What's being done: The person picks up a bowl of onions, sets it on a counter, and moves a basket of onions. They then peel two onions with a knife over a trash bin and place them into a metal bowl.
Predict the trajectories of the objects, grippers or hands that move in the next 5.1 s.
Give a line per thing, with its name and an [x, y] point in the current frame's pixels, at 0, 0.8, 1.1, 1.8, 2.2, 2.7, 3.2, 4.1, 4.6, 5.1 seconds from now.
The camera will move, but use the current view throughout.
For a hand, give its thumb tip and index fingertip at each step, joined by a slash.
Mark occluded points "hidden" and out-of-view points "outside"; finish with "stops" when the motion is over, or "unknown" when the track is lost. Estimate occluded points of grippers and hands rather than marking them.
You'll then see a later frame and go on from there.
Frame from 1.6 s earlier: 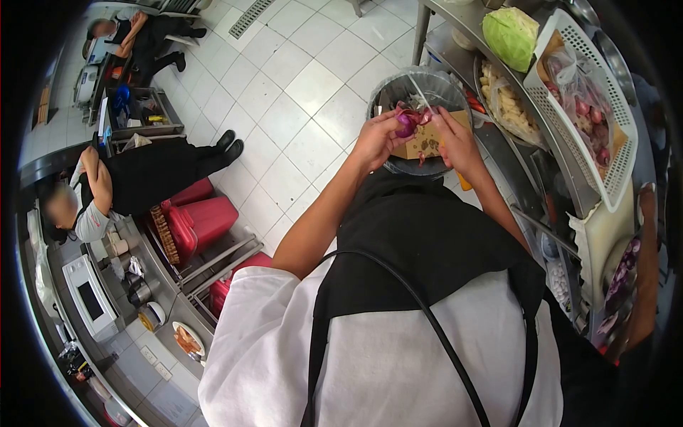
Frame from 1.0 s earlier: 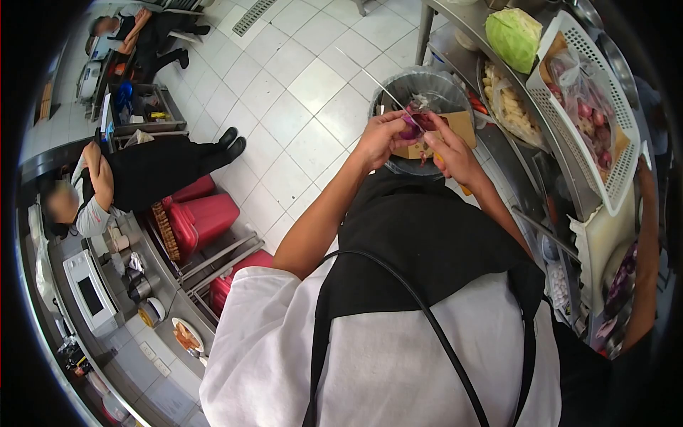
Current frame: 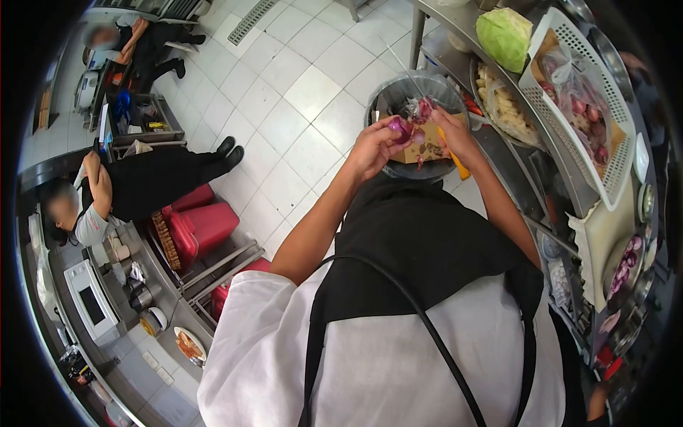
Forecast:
large knife with orange handle: [429, 107] [400, 117] [412, 112] [431, 113] [424, 113] [426, 110] [425, 110] [391, 111] [429, 102] [418, 105]
small red onion: [399, 130] [399, 130] [414, 137] [402, 135] [408, 137] [403, 139] [400, 131] [395, 128] [398, 125] [386, 126]
left hand: [397, 130]/[404, 119] [394, 117]/[404, 115] [409, 133]/[417, 127] [394, 132]/[405, 122] [399, 137]/[414, 126] [400, 147]/[405, 132] [400, 145]/[402, 126] [402, 137]/[402, 125] [395, 141]/[398, 116] [380, 134]/[386, 116]
right hand: [436, 111]/[430, 108] [429, 149]/[433, 132] [427, 137]/[429, 124] [439, 121]/[430, 130] [441, 122]/[438, 151] [442, 119]/[437, 147] [435, 114]/[434, 143] [413, 135]/[414, 124] [438, 109]/[432, 128] [429, 110]/[422, 122]

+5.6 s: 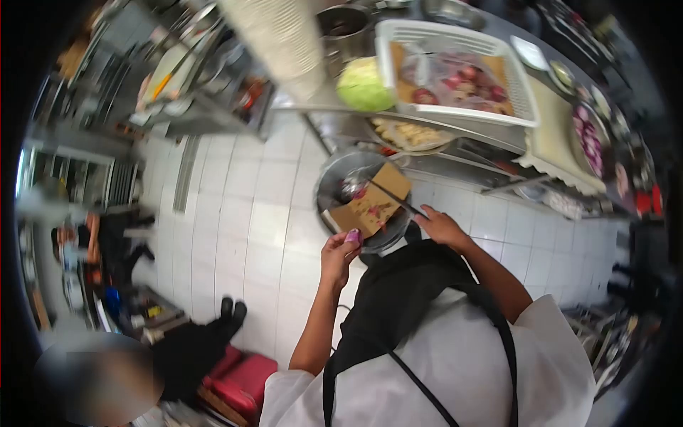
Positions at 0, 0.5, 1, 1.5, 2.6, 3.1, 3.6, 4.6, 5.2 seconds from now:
large knife with orange handle: [409, 207] [504, 233] [523, 264] [521, 258] hidden hidden hidden [484, 219] [385, 222]
small red onion: [352, 237] [535, 173] [600, 131] hidden hidden hidden hidden hidden hidden
small red onion: hidden hidden hidden hidden hidden hidden hidden [443, 105] [324, 201]
perforated metal bowl of peeled onions: [589, 140] [589, 140] [589, 140] [591, 143] [570, 123] stops
left hand: [355, 241]/[350, 233] [536, 175]/[530, 165] [605, 146]/[594, 129] [583, 147]/[578, 142] [491, 94]/[485, 85] [462, 91]/[460, 83] [462, 87]/[459, 85] [456, 104]/[433, 81] [325, 198]/[320, 190]
right hand: [417, 218]/[423, 208] [505, 241]/[506, 244] [525, 264]/[521, 271] [523, 258]/[517, 266] [508, 251]/[508, 264] [502, 255]/[504, 261] [505, 265]/[504, 278] [486, 229]/[491, 220] [416, 244]/[415, 224]

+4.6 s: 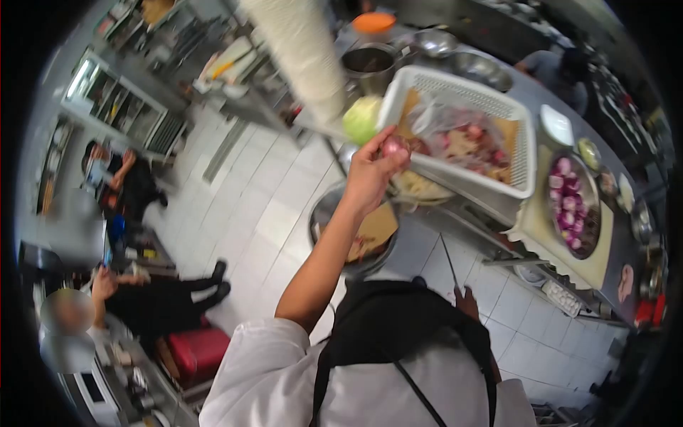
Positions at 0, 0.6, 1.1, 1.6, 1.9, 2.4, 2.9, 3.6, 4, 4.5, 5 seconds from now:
large knife with orange handle: [456, 282] [330, 240] [335, 233] [312, 223] [305, 224] [320, 216] [333, 229] [373, 236] [450, 191] [314, 228] [281, 217]
small red onion: [396, 149] [290, 206] [302, 211] [313, 227] [308, 230] [308, 234] [300, 237] [302, 241] [302, 242] [291, 227] [299, 231]
left hand: [403, 150]/[397, 127] [290, 203]/[292, 197] [300, 208]/[302, 203] [310, 222]/[310, 218] [306, 229]/[306, 224] [303, 238]/[306, 225] [294, 238]/[301, 228] [294, 238]/[303, 233] [294, 238]/[303, 233] [281, 222]/[292, 219] [294, 225]/[302, 216]
right hand: [453, 292]/[464, 285] [343, 266]/[356, 251] [351, 254]/[361, 237] [327, 236]/[333, 223] [317, 234]/[326, 221] [322, 218]/[326, 223] [331, 224]/[336, 235] [380, 237]/[375, 257] [469, 193]/[444, 218] [315, 237]/[330, 222] [294, 240]/[310, 214]

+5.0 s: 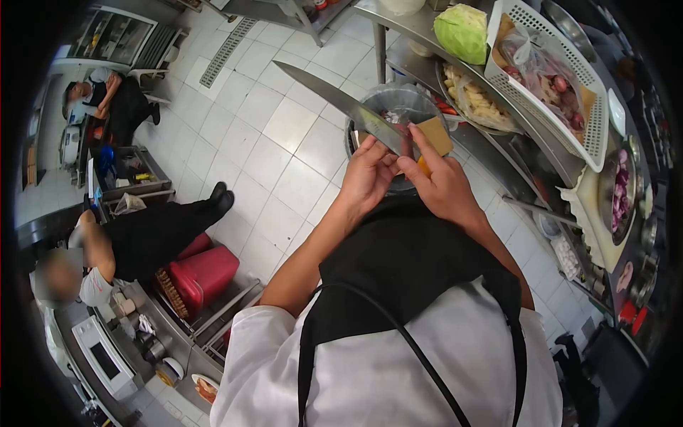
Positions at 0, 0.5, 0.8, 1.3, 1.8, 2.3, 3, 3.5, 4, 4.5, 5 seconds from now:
large knife with orange handle: [376, 126] [424, 124] [416, 135] [414, 137] [395, 132] [403, 123] [381, 133] [384, 137] [383, 139] [391, 131] [402, 126]
small red onion: [392, 147] [396, 135] [404, 129] [402, 128] [399, 136] [389, 140] [396, 140] [397, 142] [395, 143] [389, 148] [382, 145]
left hand: [387, 138]/[395, 127] [385, 130]/[394, 125] [390, 125]/[399, 118] [397, 126]/[400, 116] [393, 131]/[393, 122] [386, 143]/[387, 126] [397, 145]/[397, 132] [401, 148]/[398, 135] [403, 149]/[398, 136] [389, 156]/[385, 138] [380, 155]/[376, 132]
right hand: [403, 164]/[415, 128] [447, 156]/[444, 136] [448, 164]/[444, 142] [443, 166]/[442, 144] [421, 161]/[428, 135] [418, 134]/[406, 129] [414, 165]/[415, 135] [416, 170]/[418, 132] [416, 169]/[414, 135] [418, 149]/[405, 142] [412, 125]/[405, 140]

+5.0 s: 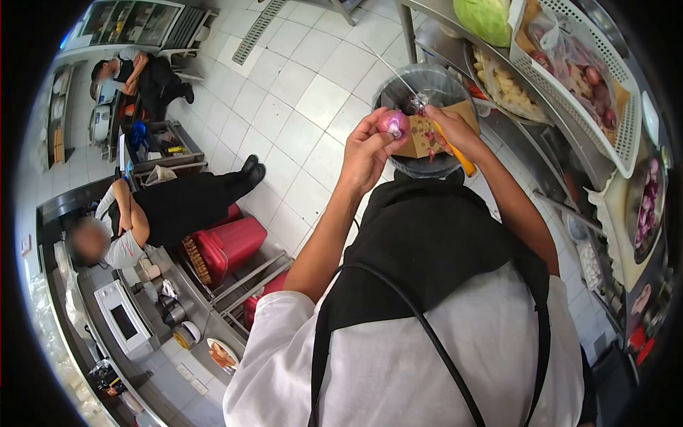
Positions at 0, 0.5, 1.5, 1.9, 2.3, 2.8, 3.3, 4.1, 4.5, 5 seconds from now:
large knife with orange handle: [420, 107] [394, 108] [395, 111] [425, 105] [417, 108] [389, 110] [404, 104] [414, 111] [390, 110] [373, 117]
small red onion: [394, 125] [391, 120] [397, 127] [395, 127] [394, 123] [400, 117] [401, 118] [385, 123] [378, 128] [384, 122]
left hand: [390, 134]/[389, 112] [397, 128]/[386, 109] [402, 135]/[389, 118] [393, 138]/[388, 112] [394, 131]/[389, 110] [403, 129]/[397, 117] [396, 125]/[396, 107] [378, 124]/[381, 112] [376, 129]/[369, 120] [381, 129]/[370, 116]
right hand: [430, 106]/[423, 121] [415, 133]/[417, 113] [419, 135]/[410, 125] [435, 107]/[427, 125] [425, 117]/[424, 111] [417, 136]/[419, 113] [424, 122]/[414, 116] [416, 109]/[414, 112] [400, 121]/[405, 110] [396, 137]/[398, 114]

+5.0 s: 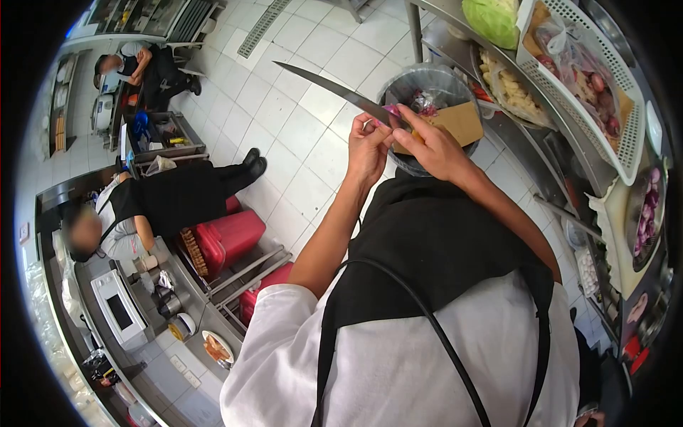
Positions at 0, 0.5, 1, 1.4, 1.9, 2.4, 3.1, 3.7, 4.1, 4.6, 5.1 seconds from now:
large knife with orange handle: [378, 112] [387, 106] [405, 100] [408, 111] [375, 114] [368, 121] [371, 120] [404, 108] [376, 112] [375, 112] [396, 104]
small red onion: [388, 118] [386, 118] [383, 122] [382, 128] [384, 129] [385, 125] [380, 125] [377, 129] [379, 124] stops
left hand: [385, 125]/[375, 112] [386, 121]/[379, 110] [375, 123]/[385, 111] [371, 127]/[383, 117] [374, 124]/[385, 119] [376, 125]/[387, 119] [386, 131]/[385, 116] [380, 134]/[378, 119] [389, 129]/[385, 120] [392, 132]/[387, 123] [390, 138]/[383, 115]
right hand: [400, 133]/[403, 110] [405, 121]/[399, 108] [417, 107]/[408, 120] [412, 112]/[417, 112] [401, 136]/[403, 105] [399, 144]/[400, 114] [397, 141]/[394, 120] [408, 109]/[410, 106] [398, 130]/[403, 112] [399, 131]/[399, 111] [406, 110]/[398, 111]

